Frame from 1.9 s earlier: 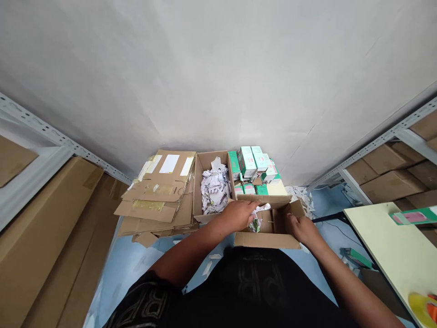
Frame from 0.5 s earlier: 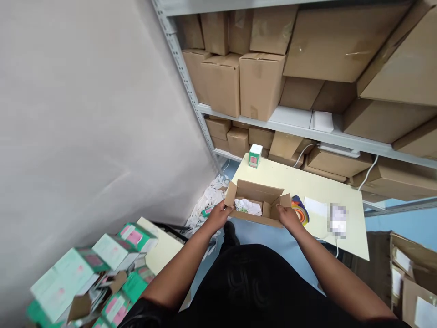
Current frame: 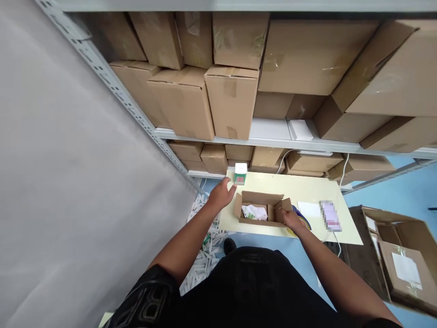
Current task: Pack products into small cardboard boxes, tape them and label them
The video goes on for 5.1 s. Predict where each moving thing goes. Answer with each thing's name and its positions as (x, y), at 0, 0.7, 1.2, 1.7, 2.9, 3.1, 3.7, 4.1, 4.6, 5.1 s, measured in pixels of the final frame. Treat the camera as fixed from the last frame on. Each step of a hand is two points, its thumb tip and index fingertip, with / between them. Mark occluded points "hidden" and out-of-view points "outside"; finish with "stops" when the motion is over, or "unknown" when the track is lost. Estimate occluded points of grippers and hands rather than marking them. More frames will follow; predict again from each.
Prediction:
small cardboard shipping box: (262, 210) (261, 208) (261, 208) (260, 210) (265, 211) (269, 222) outside outside outside outside
green and white product carton: (240, 174) (236, 167) (258, 208) (257, 208) (256, 209) (256, 215) (238, 276) outside outside outside
left hand: (235, 186)/(232, 181) (235, 162)/(228, 159) (247, 203)/(241, 199) (246, 206)/(243, 200) (251, 217)/(250, 220) (255, 232)/(255, 236) outside outside unknown
right hand: (280, 209)/(280, 214) (297, 219)/(294, 221) (277, 207)/(276, 213) (275, 208)/(277, 215) (285, 209)/(283, 211) (288, 211)/(287, 214) (257, 275)/(262, 273) outside outside outside

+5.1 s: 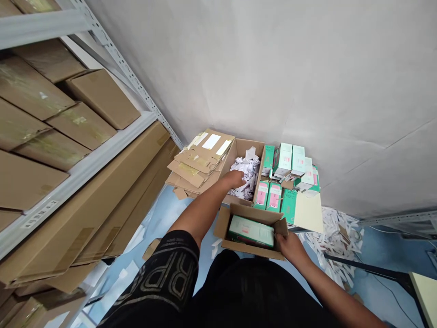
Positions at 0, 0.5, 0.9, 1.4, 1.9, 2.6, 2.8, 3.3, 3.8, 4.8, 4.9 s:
small cardboard shipping box: (251, 233) (241, 225) (236, 221) (252, 233) (399, 322) outside outside outside outside outside outside
green and white product carton: (251, 231) (246, 233) (248, 228) (255, 236) (324, 270) (414, 319) outside outside outside hidden hidden
white filler paper scrap: hidden (252, 177) (256, 220) (253, 227) (326, 264) (423, 318) outside outside outside hidden hidden
left hand: (245, 184)/(243, 178) (246, 178)/(248, 175) (229, 204)/(232, 206) (242, 206)/(250, 196) (361, 272)/(351, 249) outside outside outside outside outside outside
right hand: (278, 234)/(275, 237) (266, 234)/(263, 238) (261, 229)/(258, 234) (283, 253)/(278, 257) outside outside outside outside outside outside outside

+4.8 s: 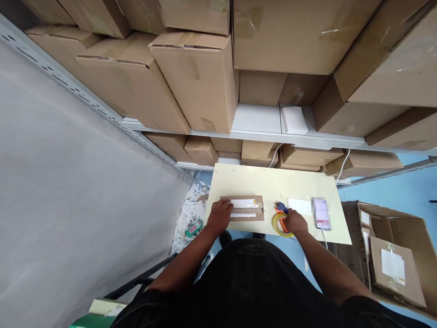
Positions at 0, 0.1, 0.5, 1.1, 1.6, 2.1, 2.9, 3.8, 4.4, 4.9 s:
small cardboard shipping box: (243, 209) (242, 210) (239, 212) (229, 216) (229, 216) (229, 216) (236, 208) (237, 207) (243, 206) (246, 205)
blue and orange tape dispenser with yellow tape: (283, 220) (281, 220) (271, 210) (240, 211) (243, 207) (255, 208) (241, 207) (237, 205) (263, 202) (286, 203)
left hand: (230, 211)/(234, 208) (231, 212)/(236, 209) (232, 204)/(237, 210) (226, 206)/(230, 211) (211, 203)/(214, 207) (204, 203)/(208, 206) (219, 205)/(222, 209) (239, 219)/(232, 196) stops
right hand: (285, 218)/(287, 215) (285, 218)/(287, 216) (276, 217)/(273, 200) (250, 216)/(240, 202) (254, 213)/(242, 197) (262, 214)/(251, 197) (250, 213)/(241, 198) (247, 210)/(240, 196) (277, 209)/(263, 192) (300, 210)/(287, 196)

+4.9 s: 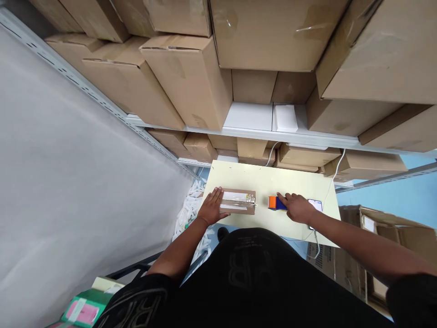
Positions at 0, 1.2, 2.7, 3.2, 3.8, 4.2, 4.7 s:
blue and orange tape dispenser with yellow tape: (277, 202) (269, 214) (266, 211) (267, 214) (271, 242) (272, 248) (256, 253)
left hand: (230, 214)/(224, 191) (225, 214)/(220, 191) (214, 210)/(216, 201) (224, 219)/(225, 222) (264, 224)/(260, 232) (270, 219)/(264, 220) (262, 208)/(263, 203)
right hand: (290, 209)/(278, 194) (272, 212)/(275, 204) (262, 214)/(263, 206) (272, 216)/(276, 213) (277, 253)/(281, 235) (278, 256)/(282, 238) (262, 257)/(263, 246)

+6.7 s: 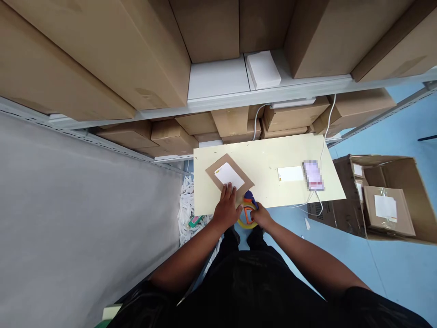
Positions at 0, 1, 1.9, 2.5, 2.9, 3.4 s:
blue and orange tape dispenser with yellow tape: (248, 210) (252, 201) (250, 211) (257, 178) (264, 223) (239, 219)
left hand: (241, 205)/(236, 186) (237, 196)/(227, 176) (239, 198)/(229, 177) (224, 195)/(220, 174) (230, 194)/(223, 173) (228, 191)/(223, 174)
right hand: (253, 215)/(251, 206) (257, 206)/(254, 198) (257, 214)/(253, 206) (261, 182)/(260, 174) (269, 221)/(263, 210) (244, 218)/(241, 209)

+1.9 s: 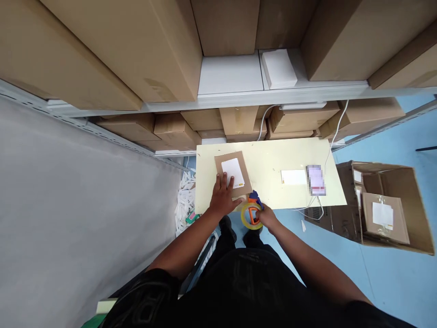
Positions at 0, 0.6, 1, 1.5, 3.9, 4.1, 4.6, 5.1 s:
small cardboard shipping box: (233, 174) (229, 178) (232, 177) (233, 178) (238, 188) (241, 184) stops
blue and orange tape dispenser with yellow tape: (252, 211) (261, 179) (265, 225) (240, 220) (231, 73) stops
left hand: (243, 199)/(233, 177) (228, 195)/(224, 173) (234, 194)/(227, 173) (232, 191)/(228, 173) (218, 198)/(218, 192) (222, 193)/(219, 185) (211, 208)/(214, 207) (222, 207)/(226, 206)
right hand: (259, 216)/(255, 207) (264, 184)/(263, 175) (271, 224)/(265, 212) (247, 219)/(243, 210) (263, 196)/(259, 186) (263, 189)/(261, 179) (262, 199)/(262, 195) (267, 215)/(267, 213)

